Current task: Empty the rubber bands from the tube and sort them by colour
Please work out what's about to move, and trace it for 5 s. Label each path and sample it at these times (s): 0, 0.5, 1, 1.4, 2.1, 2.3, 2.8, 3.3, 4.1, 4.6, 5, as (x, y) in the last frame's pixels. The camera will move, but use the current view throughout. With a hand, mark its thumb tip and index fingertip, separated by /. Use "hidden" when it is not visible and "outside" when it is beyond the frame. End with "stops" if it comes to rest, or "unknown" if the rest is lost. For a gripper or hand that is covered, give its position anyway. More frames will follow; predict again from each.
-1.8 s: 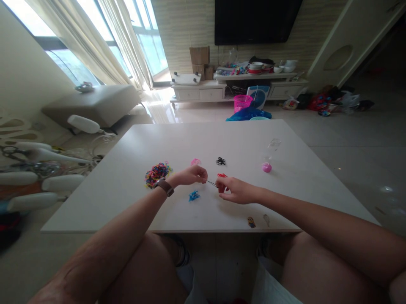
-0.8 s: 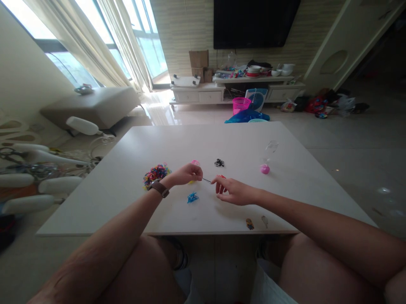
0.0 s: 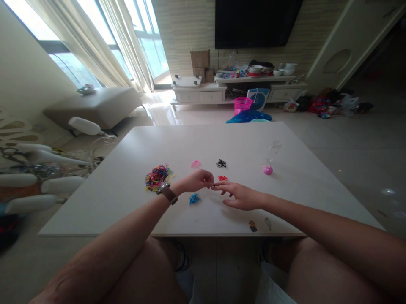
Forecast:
yellow rubber band: hidden hidden hidden hidden (210, 181) (196, 174) hidden hidden hidden hidden hidden
pink rubber band: hidden hidden hidden hidden hidden hidden hidden (207, 177) (196, 166) hidden hidden
left hand: (213, 186)/(211, 186) (215, 186)/(214, 187) (211, 185)/(210, 185) (205, 181)/(204, 181) (203, 177)/(202, 178) (199, 171)/(197, 172) (213, 183)/(213, 185) (205, 177)/(202, 178) (198, 168)/(195, 169) (213, 184)/(214, 186) (208, 180)/(208, 181)
right hand: (226, 202)/(210, 191) (227, 199)/(211, 193) (224, 197)/(214, 195) (224, 197)/(213, 193) (224, 197)/(215, 197) (225, 200)/(216, 200) (223, 202)/(211, 192) (221, 198)/(212, 193) (224, 201)/(217, 200) (226, 201)/(214, 193) (222, 190)/(217, 190)

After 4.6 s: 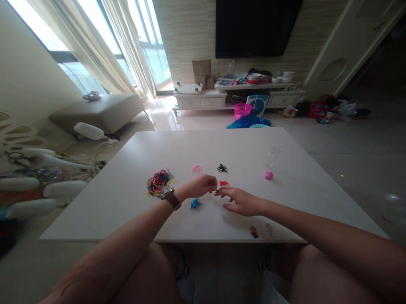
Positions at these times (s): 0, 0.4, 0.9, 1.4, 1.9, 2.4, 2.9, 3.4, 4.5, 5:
black rubber band: (217, 192) (214, 186) (228, 175) (230, 169) (223, 168) hidden hidden hidden hidden hidden
yellow rubber band: (176, 189) (176, 189) (176, 189) (176, 189) (176, 189) (176, 188) (189, 182) hidden hidden hidden
left hand: (214, 190)/(214, 191) (209, 186)/(209, 186) (209, 189)/(210, 190) (185, 166)/(188, 166) (161, 179)/(164, 179) (176, 191)/(177, 189) (188, 182)/(188, 183) (179, 172)/(180, 172) unknown
right hand: (227, 207)/(215, 199) (223, 196)/(218, 195) (231, 182)/(227, 181) (233, 177)/(229, 172) (225, 172)/(223, 170) (228, 181)/(224, 176) (230, 188)/(224, 186) (239, 190)/(233, 189) (234, 193)/(230, 194) (234, 193)/(228, 193)

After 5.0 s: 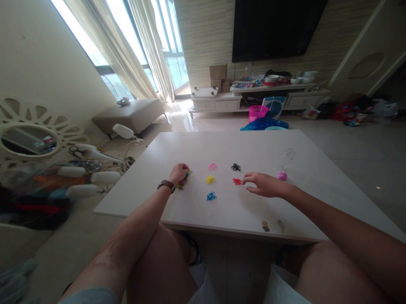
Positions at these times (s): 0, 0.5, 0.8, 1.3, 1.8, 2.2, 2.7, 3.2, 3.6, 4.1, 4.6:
yellow rubber band: hidden hidden (189, 167) (190, 167) (193, 168) (193, 167) (192, 167) (195, 168) (199, 168) (207, 169) (210, 172)
left hand: (188, 172)/(189, 172) (189, 172)/(191, 172) (187, 168)/(188, 167) (189, 168)/(190, 167) (190, 168)/(193, 167) (190, 168)/(193, 167) (190, 169)/(192, 167) (193, 169)/(194, 167) (198, 169)/(199, 168) (205, 171)/(206, 170) (210, 171)/(210, 172)
right hand: (247, 188)/(242, 188) (247, 190)/(242, 190) (249, 185)/(244, 185) (258, 186)/(253, 186) (252, 194)/(251, 189) (251, 194)/(250, 192) (254, 188)/(251, 187) (260, 190)/(256, 189) (263, 190)/(259, 189) (258, 191)/(254, 191) (250, 194)/(246, 195)

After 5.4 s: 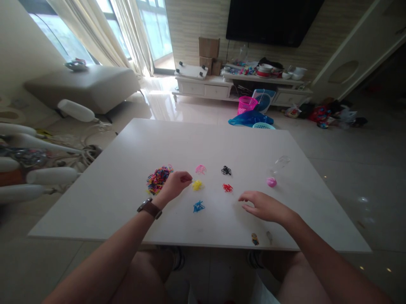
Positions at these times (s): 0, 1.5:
right hand: (244, 206)/(239, 205) (253, 208)/(245, 179)

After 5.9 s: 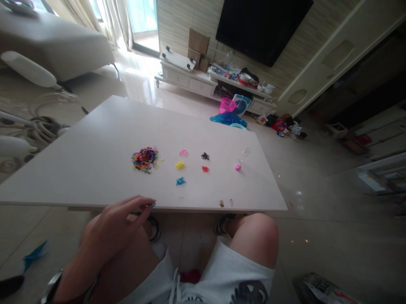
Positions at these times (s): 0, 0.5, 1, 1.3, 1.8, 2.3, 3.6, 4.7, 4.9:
blue rubber band: (154, 204) (180, 199) (196, 174) (181, 172) (181, 177) hidden hidden hidden hidden
left hand: (151, 208)/(154, 204) (177, 200)/(182, 200) (192, 173)/(192, 177) (177, 171)/(178, 176) (178, 176)/(176, 182) (173, 182)/(176, 180) (142, 168)/(145, 168) (148, 165)/(148, 166) (148, 166)/(150, 166)

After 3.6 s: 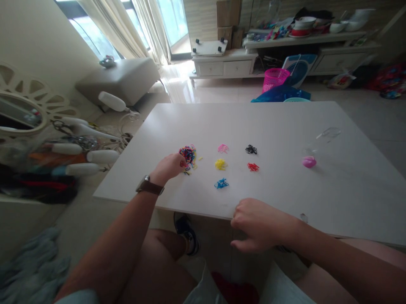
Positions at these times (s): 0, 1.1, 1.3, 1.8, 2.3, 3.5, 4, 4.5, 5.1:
left hand: (182, 169)/(185, 168) (187, 165)/(187, 166) stops
right hand: (236, 245)/(244, 237) (237, 250)/(245, 240) (237, 251)/(245, 240) (237, 253)/(244, 241) (236, 253)/(244, 241) (237, 253)/(242, 242) (237, 252)/(243, 241) (237, 250)/(243, 239) (238, 248)/(241, 237)

